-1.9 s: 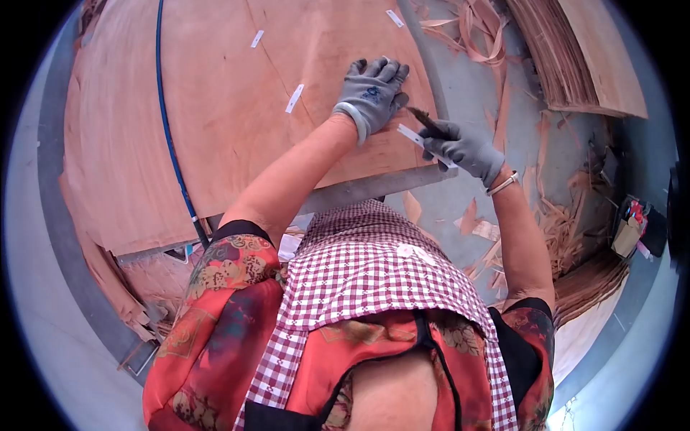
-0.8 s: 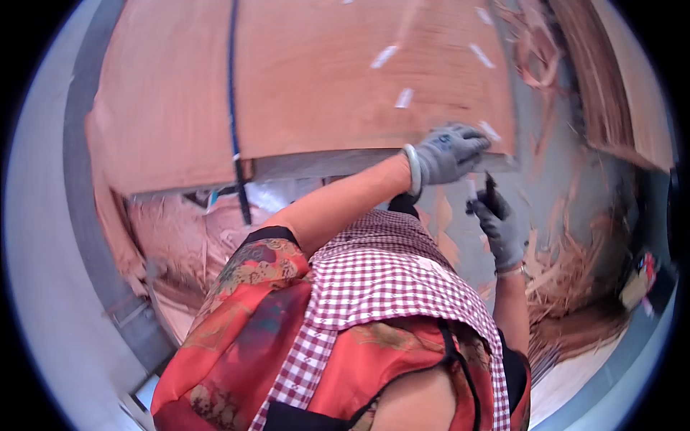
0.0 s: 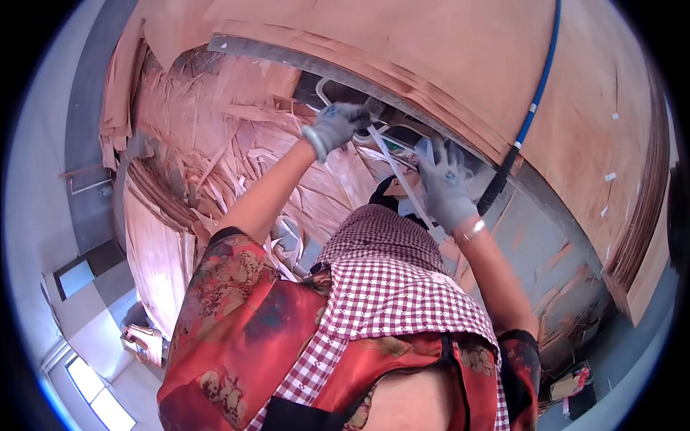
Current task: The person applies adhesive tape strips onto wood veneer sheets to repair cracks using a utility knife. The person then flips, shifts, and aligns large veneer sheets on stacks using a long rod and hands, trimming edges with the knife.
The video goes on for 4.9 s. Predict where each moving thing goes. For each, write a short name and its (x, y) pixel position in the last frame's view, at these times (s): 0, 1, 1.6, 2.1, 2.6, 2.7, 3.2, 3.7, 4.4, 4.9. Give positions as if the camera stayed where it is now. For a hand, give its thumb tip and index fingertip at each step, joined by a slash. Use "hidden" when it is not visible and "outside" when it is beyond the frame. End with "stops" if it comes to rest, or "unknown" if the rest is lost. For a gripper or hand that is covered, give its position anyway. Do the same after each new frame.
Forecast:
utility knife: (437, 150) (406, 148) (492, 250) (558, 283) (550, 269) (553, 278) (509, 202) (547, 261) (497, 274) (486, 290)
long blue rod with black handle: (540, 92) (540, 92) (540, 92) (540, 92) (540, 92) (540, 92) (540, 92) (597, 53) (580, 66) (571, 82)
white adhesive tape strip: (398, 173) (260, 129) (403, 185) (557, 269) (556, 246) (558, 250) hidden hidden hidden hidden
large taped veneer sheet: (485, 59) (485, 59) (485, 59) (485, 59) (485, 59) (485, 59) (485, 59) outside outside outside
left hand: (366, 123)/(366, 118) (217, 160)/(216, 156) (457, 251)/(455, 243) (563, 259)/(564, 253) (566, 223)/(575, 207) (565, 224)/(575, 205) (352, 29)/(348, 24) (223, 12)/(231, 12) (204, 4)/(210, 9) (208, 10)/(212, 15)
right hand: (427, 176)/(422, 157) (411, 162)/(407, 149) (484, 269)/(482, 242) (549, 284)/(549, 276) (545, 268)/(549, 262) (547, 278)/(549, 271) (491, 200)/(495, 183) (534, 269)/(524, 250) (485, 271)/(486, 260) (474, 286)/(477, 274)

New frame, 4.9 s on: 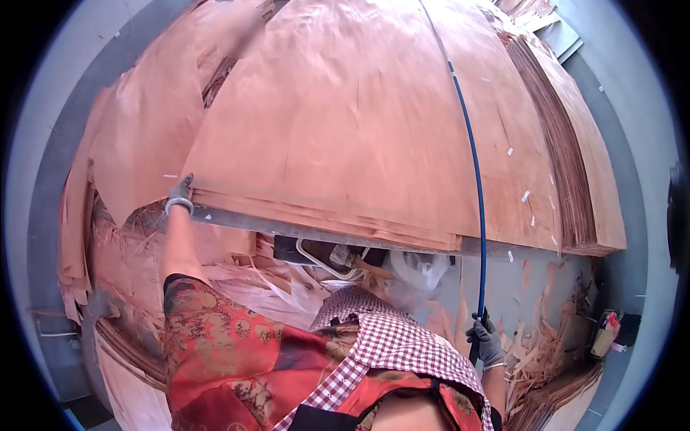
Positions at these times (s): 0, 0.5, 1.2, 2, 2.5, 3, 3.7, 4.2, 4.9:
utility knife: (486, 320) (483, 313) hidden hidden hidden (571, 314) (625, 290) (642, 270) (639, 242)
long blue rod with black handle: (477, 170) (473, 153) (363, 168) (413, 196) (496, 283) (566, 292) (624, 278) (639, 264) (635, 251)
large taped veneer sheet: (372, 124) (377, 108) (431, 113) (477, 88) (533, 171) (599, 217) (635, 211) (644, 215) (632, 205)
left hand: (189, 173)/(189, 179) (271, 125)/(269, 128) (380, 143)/(378, 133) (413, 46)/(411, 48) (452, 164)/(456, 157) (588, 221)/(573, 227) (641, 239)/(633, 237) (645, 238)/(643, 232) (624, 233)/(621, 233)
right hand: (477, 322)/(475, 317) (472, 311)/(474, 313) (435, 332)/(437, 332) (438, 325)/(438, 321) (496, 299)/(494, 291) (571, 315)/(565, 311) (622, 289)/(620, 287) (640, 269)/(638, 269) (637, 241)/(636, 243)

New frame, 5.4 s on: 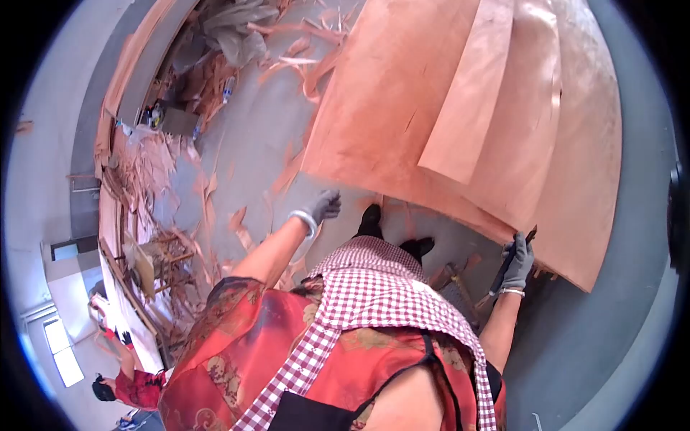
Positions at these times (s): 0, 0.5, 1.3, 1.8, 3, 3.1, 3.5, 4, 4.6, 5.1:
utility knife: (529, 237) (529, 239) (541, 239) (508, 281) (521, 224) (520, 223) (526, 226) (526, 232) (492, 256) (477, 266)
long blue rod with black handle: (505, 267) (508, 269) (504, 268) (478, 294) (490, 261) (488, 263) (496, 255) (494, 263) (495, 245) (489, 243)
large taped veneer sheet: (485, 119) (491, 91) (495, 62) (493, 78) (452, 110) (453, 113) (464, 139) (462, 150) (470, 133) (477, 120)
left hand: (337, 190)/(338, 197) (346, 191)/(345, 182) (340, 173)/(340, 175) (312, 178)/(319, 179) (324, 148)/(326, 149) (324, 148)/(326, 150) (325, 146)/(327, 150) (326, 148)/(326, 149) (357, 133)/(355, 132) (379, 117)/(370, 118)
right hand: (521, 233)/(518, 238) (526, 231)/(533, 232) (526, 229)/(533, 223) (499, 270)/(504, 267) (510, 218)/(510, 221) (509, 218)/(510, 221) (513, 221)/(517, 221) (513, 225)/(515, 228) (484, 248)/(485, 251) (471, 258)/(470, 259)

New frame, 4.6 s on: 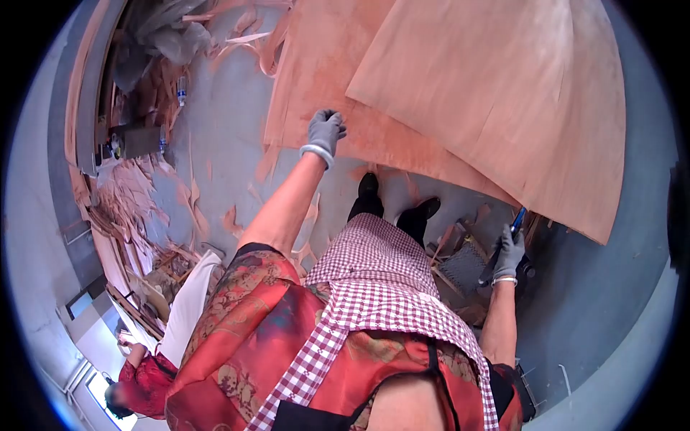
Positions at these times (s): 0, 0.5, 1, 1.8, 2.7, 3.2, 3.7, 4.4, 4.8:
utility knife: (515, 234) (501, 248) (493, 244) (482, 262) (584, 295) (566, 282) (474, 164) (91, 109) (79, 158)
long blue rod with black handle: (517, 221) (512, 221) (505, 216) (509, 211) (595, 270) (624, 153) outside (65, 93) (58, 142)
large taped veneer sheet: (474, 92) (484, 77) (528, 32) (567, 29) outside stops
left hand: (337, 114)/(335, 113) (359, 87)/(348, 90) (397, 66)/(396, 68) (496, 100)/(496, 108) (402, 228)/(399, 231) (363, 258)/(363, 259) (246, 277)/(249, 273) (178, 262)/(182, 261) (138, 258)/(141, 256)
right hand: (506, 226)/(507, 228) (495, 240)/(493, 241) (485, 241)/(486, 239) (476, 254)/(477, 256) (580, 290)/(581, 291) (560, 276)/(562, 278) (455, 160)/(461, 167) (89, 118)/(95, 117) (80, 163)/(83, 164)

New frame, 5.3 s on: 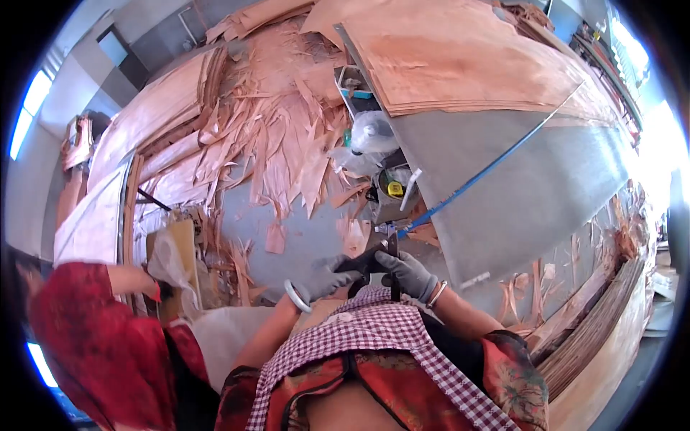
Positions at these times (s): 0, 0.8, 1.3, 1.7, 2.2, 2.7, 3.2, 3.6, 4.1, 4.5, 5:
utility knife: (392, 250) (408, 97) (411, 101) (410, 93) (408, 52) (384, 4) (373, 10) (398, 26) (393, 54) (388, 22) outside
long blue rod with black handle: (480, 175) (359, 65) (396, 36) (414, 26) (416, 17) (417, 15) (404, 5) (400, 15) (406, 17) (412, 13) (347, 27)
large cracked veneer sheet: (464, 62) (464, 62) (464, 62) (421, 35) (416, 22) outside (399, 1) (393, 11) (402, 25) (398, 0) outside
left hand: (356, 272)/(353, 266) (264, 108)/(263, 113) (307, 64)/(306, 69) (345, 47)/(342, 52) (350, 36)/(347, 40) (342, 40)/(340, 44) (334, 30)/(330, 32) (344, 33)/(341, 35) (347, 36)/(343, 38) (345, 34)/(343, 36) (352, 25)/(346, 33)
right hand: (383, 254)/(372, 260) (397, 98)/(398, 100) (398, 95)/(408, 100) (399, 88)/(412, 93) (396, 52)/(406, 54) (376, 5)/(383, 6) (366, 12)/(368, 14) (387, 26)/(389, 29) (382, 49)/(389, 59) (377, 19)/(387, 23) (363, 1)/(369, 3)

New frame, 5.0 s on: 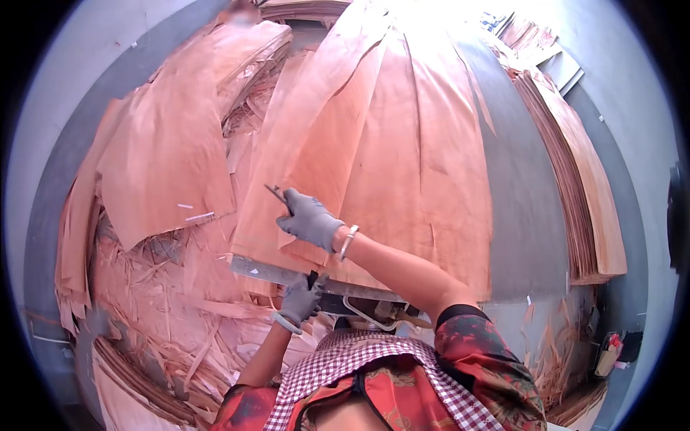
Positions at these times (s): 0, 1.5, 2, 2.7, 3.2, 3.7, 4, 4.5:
utility knife: (278, 195) (543, 164) (538, 249) (533, 281) (525, 343) (524, 321) (545, 323) (548, 307)
long blue rod with black handle: (312, 280) hidden (532, 288) (521, 319) (527, 209) (523, 204) (553, 211) (563, 234)
large cracked veneer sheet: (307, 145) (411, 113) (443, 183) (433, 181) (436, 172) (433, 176) (435, 178) (485, 200)
left hand: (327, 276)/(315, 286) (323, 290)/(355, 286) (403, 294)/(398, 282) (344, 268)/(343, 265) (341, 251)/(338, 254) (339, 251)/(336, 254) (337, 252)/(334, 253) (485, 291)/(484, 287)
right hand: (284, 218)/(289, 207) (535, 170)/(514, 182) (529, 256)/(528, 255) (524, 288)/(521, 287) (513, 344)/(515, 345) (511, 327)/(512, 325) (533, 326)/(535, 323) (544, 305)/(543, 303)

